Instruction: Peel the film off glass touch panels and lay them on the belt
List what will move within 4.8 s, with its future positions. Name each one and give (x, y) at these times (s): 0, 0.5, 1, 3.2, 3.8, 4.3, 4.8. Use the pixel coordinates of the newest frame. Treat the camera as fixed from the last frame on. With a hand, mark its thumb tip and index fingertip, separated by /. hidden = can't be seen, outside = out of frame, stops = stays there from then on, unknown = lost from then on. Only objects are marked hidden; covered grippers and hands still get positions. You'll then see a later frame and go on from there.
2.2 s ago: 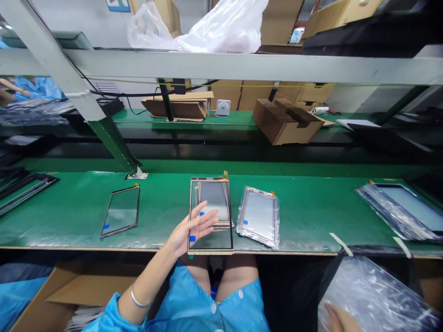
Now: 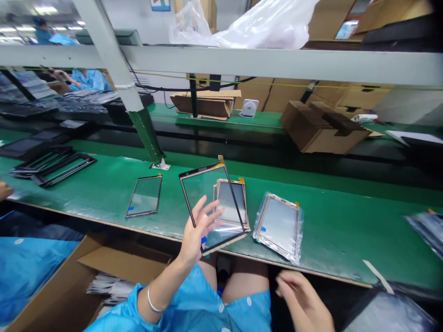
black-framed glass touch panel: (213, 208) (215, 223) (213, 211) (100, 190) (120, 190) (120, 190) hidden
left hand: (205, 213)/(204, 198) (208, 243)/(206, 222) (204, 217)/(198, 200) (123, 175)/(117, 167) (266, 225)/(268, 216) (268, 215)/(263, 212) (271, 220)/(265, 217)
right hand: (284, 282)/(282, 280) (262, 251)/(260, 254) unknown

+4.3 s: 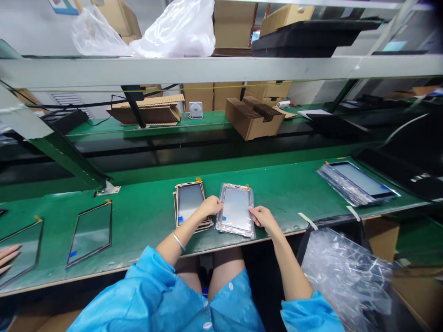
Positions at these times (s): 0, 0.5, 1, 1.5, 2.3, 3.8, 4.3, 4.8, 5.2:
black-framed glass touch panel: (235, 208) (239, 206) (241, 206) (243, 207) (246, 208) (213, 239) (208, 242) (215, 237) (215, 253)
clear plastic sleeve: (235, 208) (239, 206) (241, 206) (243, 207) (246, 208) (221, 235) (241, 253) (410, 315) hidden
left hand: (226, 206)/(222, 205) (229, 210)/(225, 209) (238, 205)/(234, 202) (231, 201)/(228, 200) (232, 197)/(240, 198) (199, 238)/(195, 224) (198, 239)/(200, 241) (205, 225)/(207, 214) (207, 250)/(211, 234)
right hand: (248, 205)/(253, 215) (250, 202)/(255, 211) (255, 201)/(255, 204) (259, 208)/(258, 208) (242, 233)/(238, 218) (230, 203)/(228, 209) (276, 246)/(266, 250) (375, 290)/(375, 299) (306, 252)/(310, 262)

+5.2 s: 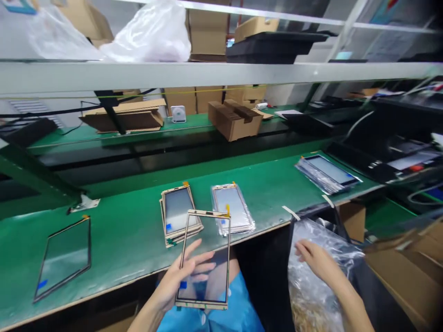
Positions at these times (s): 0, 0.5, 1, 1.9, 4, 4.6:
black-framed glass touch panel: (206, 259) (194, 280) (171, 293) (167, 298) (181, 224) (165, 234)
left hand: (195, 257)/(200, 239) (182, 283)/(194, 260) (166, 302)/(185, 274) (164, 305)/(185, 278) (173, 229)/(177, 213) (158, 244)/(162, 224)
right hand: (291, 243)/(295, 252) (223, 232)/(226, 247) (195, 241)/(198, 249) (197, 246)/(200, 254) (266, 262)/(261, 261) (208, 255)/(205, 262)

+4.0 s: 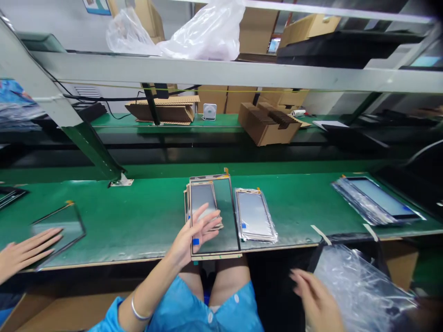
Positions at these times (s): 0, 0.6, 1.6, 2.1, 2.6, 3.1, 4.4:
black-framed glass touch panel: (214, 216) (198, 221) (189, 226) (129, 203) (43, 241) (39, 244) (39, 244)
black-framed glass touch panel: (204, 203) (204, 203) (204, 203) (204, 203) (204, 203) (200, 207) (193, 261)
left hand: (203, 219)/(206, 205) (191, 229)/(194, 212) (182, 240)/(183, 221) (134, 211)/(124, 200) (41, 238)/(29, 236) (189, 217)/(187, 208) (189, 246)/(199, 238)
right hand: (296, 277)/(288, 274) (235, 252)/(231, 258) (229, 255)/(228, 257) unknown

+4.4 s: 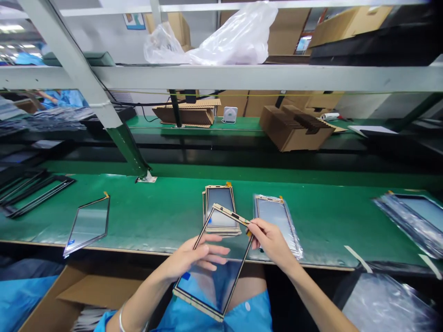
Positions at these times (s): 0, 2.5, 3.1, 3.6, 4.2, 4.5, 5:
black-framed glass touch panel: (215, 262) (218, 216) (204, 220) (190, 222) (178, 220) (175, 222) (172, 226)
left hand: (211, 246)/(220, 240) (207, 216)/(210, 202) (197, 225)/(200, 206) (188, 227)/(189, 208) (179, 235)/(178, 215) (176, 241)/(175, 220) (174, 253)/(173, 231)

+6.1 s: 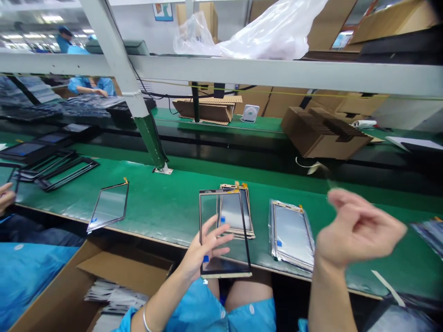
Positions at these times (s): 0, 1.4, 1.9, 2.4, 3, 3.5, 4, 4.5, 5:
black-framed glass touch panel: (224, 233) (216, 226) (173, 196) (143, 199) (148, 199) stops
glass touch panel in plastic sleeve: (292, 233) (292, 233) (292, 233) (292, 233) (292, 229) (292, 232) (325, 239) (314, 237) (308, 237)
left hand: (215, 236)/(216, 217) (220, 242)/(216, 220) (172, 196)/(164, 187) (157, 192)/(146, 182) (279, 237)/(282, 233) (284, 223)/(281, 229) (339, 233)/(329, 240) (323, 229)/(319, 236) (292, 229)/(298, 212)
right hand: (331, 204)/(334, 208) (263, 272)/(260, 278) unknown

